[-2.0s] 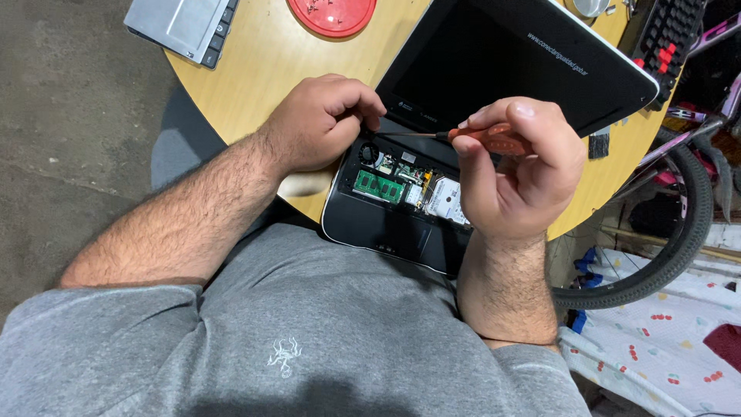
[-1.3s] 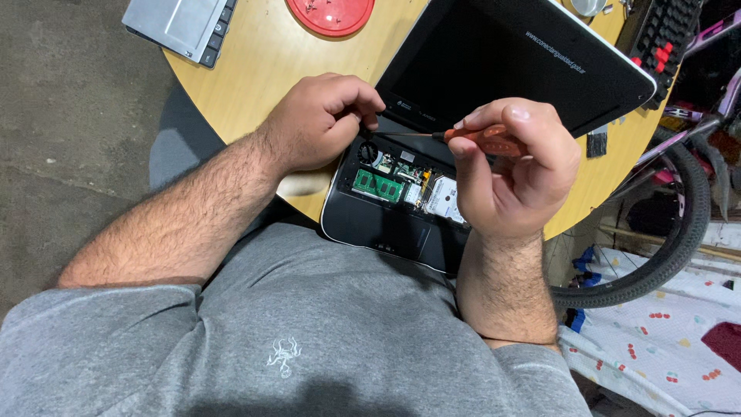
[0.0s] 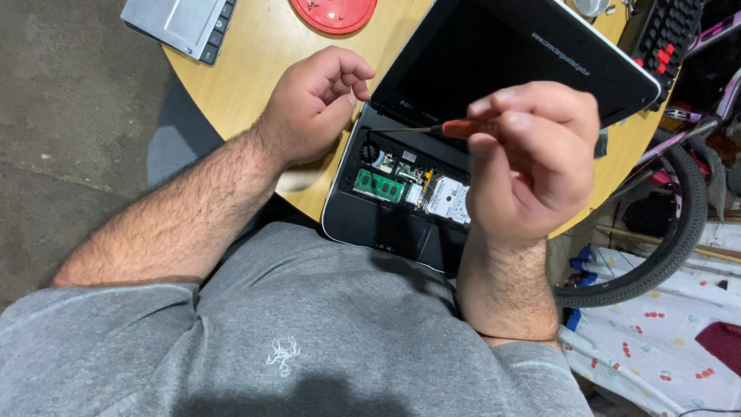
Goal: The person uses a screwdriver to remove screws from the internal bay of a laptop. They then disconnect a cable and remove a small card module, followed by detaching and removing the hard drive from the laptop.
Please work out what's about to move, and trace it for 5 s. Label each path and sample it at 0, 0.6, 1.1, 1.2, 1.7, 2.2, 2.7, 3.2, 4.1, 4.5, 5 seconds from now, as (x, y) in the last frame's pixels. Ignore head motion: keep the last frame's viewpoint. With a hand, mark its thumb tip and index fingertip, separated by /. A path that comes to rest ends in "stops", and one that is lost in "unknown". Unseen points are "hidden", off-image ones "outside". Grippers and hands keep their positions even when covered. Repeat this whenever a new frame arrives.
orange-handled screwdriver: (454, 129) (459, 142) (483, 153) (493, 159) (521, 170) (573, 247) (573, 293) (546, 280) (557, 209) (529, 170) (521, 169)
left hand: (343, 95)/(368, 76) (348, 99)/(372, 86) (350, 108)/(376, 103) (354, 120)/(380, 111) (378, 131)/(381, 131) (322, 14)/(308, 19) (351, 102)/(354, 101) (356, 136)/(359, 133) (361, 140)/(364, 125) stops
right hand: (488, 136)/(514, 119) (470, 149)/(520, 111) (497, 158)/(577, 140) (512, 166)/(597, 151) (544, 183)/(640, 180) (601, 260)/(680, 265) (599, 306)/(662, 314) (572, 290)/(624, 295) (584, 237)/(675, 231) (548, 198)/(623, 174) (540, 198)/(618, 170)

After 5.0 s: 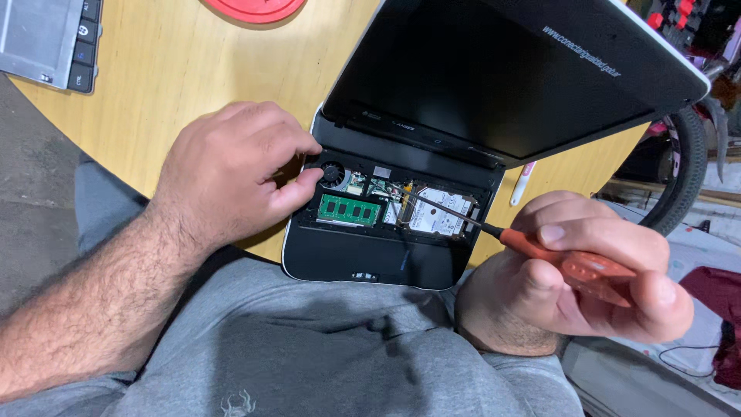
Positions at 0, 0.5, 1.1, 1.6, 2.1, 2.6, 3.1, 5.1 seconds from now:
orange-handled screwdriver: (519, 241) (516, 248) (489, 255) (533, 276) (581, 298) (511, 244) (537, 268) (666, 310)
left hand: (315, 167)/(308, 155) (315, 170)/(308, 151) (322, 170)/(309, 149) (360, 198)/(356, 166) (452, 224)/(447, 206) (459, 224)/(453, 204) (445, 203)/(438, 205) unknown
right hand: (544, 272)/(665, 282) (532, 260)/(647, 293) (627, 306)/(573, 269) (616, 363)/(528, 304) (654, 359)/(593, 292) (547, 282)/(589, 254) (565, 316)/(575, 294) (729, 363)/(728, 343)

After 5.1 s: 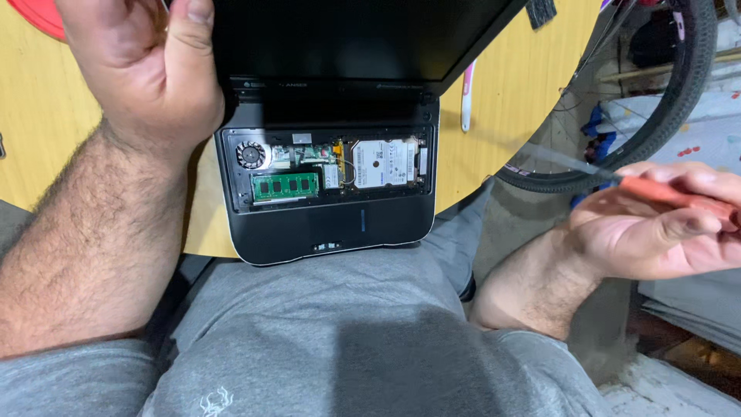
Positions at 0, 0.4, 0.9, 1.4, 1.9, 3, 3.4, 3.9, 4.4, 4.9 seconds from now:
orange-handled screwdriver: (634, 186) (570, 157) (500, 125) (491, 124) stops
right hand: (712, 222)/(716, 201) (573, 191)/(593, 201) (483, 165)/(487, 163) (439, 188)/(447, 172) (347, 179)/(350, 162) (339, 179)/(349, 159) (345, 181)/(348, 159) (346, 173)/(351, 159) (350, 170)/(354, 169) (346, 173)/(348, 172)

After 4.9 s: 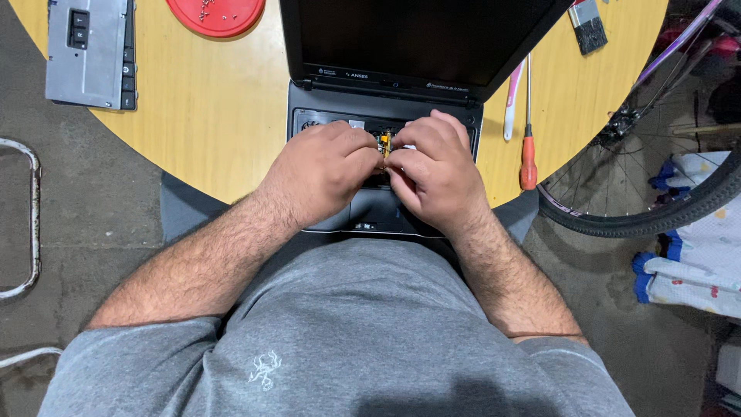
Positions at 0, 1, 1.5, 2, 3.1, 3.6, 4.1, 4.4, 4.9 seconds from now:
small white wireless card: hidden hidden hidden hidden hidden (183, 76) (175, 74) (170, 73) (162, 71)
left hand: (377, 156)/(375, 161) (378, 158)/(378, 160) (374, 154)/(377, 163) (380, 155)/(379, 164) (323, 135)/(325, 136) (183, 87)/(189, 87) (186, 87)/(180, 78) (223, 82)/(213, 61) (361, 141)/(360, 141)
right hand: (387, 164)/(389, 162) (386, 158)/(386, 158) (387, 158)/(386, 159) (389, 160)/(388, 160) (383, 164)/(389, 159) (381, 171)/(388, 170) (450, 159)/(459, 157) (508, 166)/(512, 168) (451, 160)/(469, 176)

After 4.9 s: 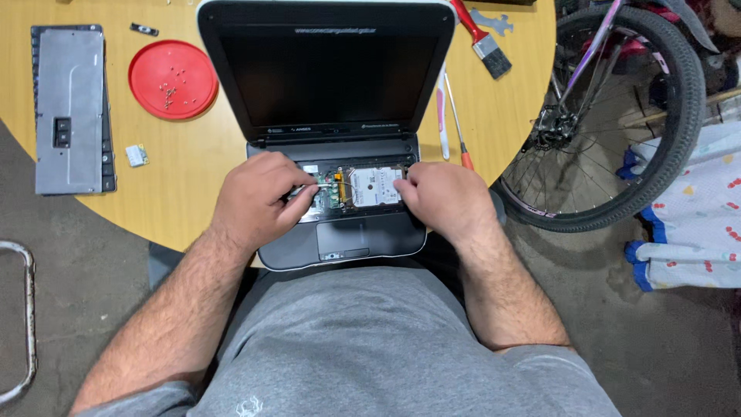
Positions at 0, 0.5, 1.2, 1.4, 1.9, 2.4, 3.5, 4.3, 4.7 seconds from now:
orange-handled screwdriver: (462, 145) (462, 145) (462, 145) (462, 145) (462, 145) (462, 145) (418, 234) (357, 250) (352, 250)
left hand: (313, 182)/(313, 183) (330, 209)/(317, 183) (328, 208)/(316, 184) (325, 200)/(318, 182) (326, 187)/(323, 182) (319, 180)/(315, 178) (293, 167)/(290, 170) (315, 190)/(315, 186) (318, 192)/(319, 192)
right hand: (398, 185)/(418, 196) (411, 181)/(420, 194) (399, 183)/(411, 150) (406, 180)/(414, 150) (406, 187)/(411, 154) (428, 167)/(436, 152) (405, 257)/(422, 249) (365, 258)/(362, 250) (357, 262)/(358, 254)

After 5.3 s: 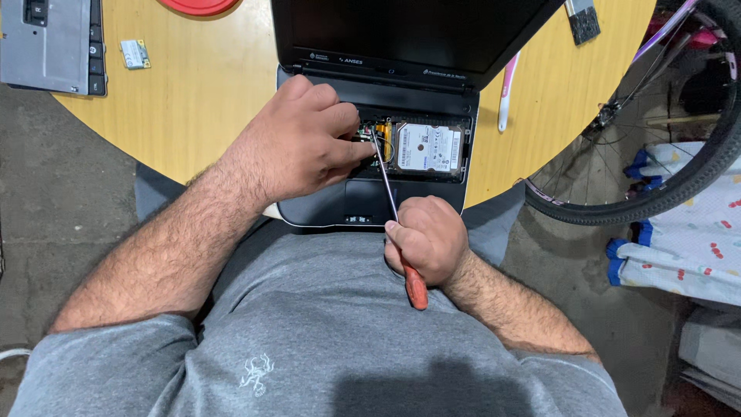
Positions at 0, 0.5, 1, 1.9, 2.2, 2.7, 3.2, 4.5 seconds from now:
orange-handled screwdriver: (398, 225) (448, 271) (466, 152) (465, 173) (473, 166) (475, 162) (475, 160) (640, 182)
hard drive with white label: (426, 148) (426, 148) (425, 149) (420, 156) (420, 158) (419, 155) (422, 153) (547, 148)
left hand: (365, 155)/(371, 151) (363, 160)/(368, 150) (361, 160)/(364, 150) (376, 145)/(373, 127) (382, 134)/(378, 128) (382, 133)/(376, 127) (385, 128)/(379, 120) (381, 216)/(379, 153)
right hand: (389, 231)/(390, 224) (421, 230)/(419, 222) (423, 187)/(451, 173) (416, 191)/(444, 195) (419, 189)/(447, 193) (418, 186)/(446, 190) (420, 180)/(448, 183) (512, 175)/(565, 191)

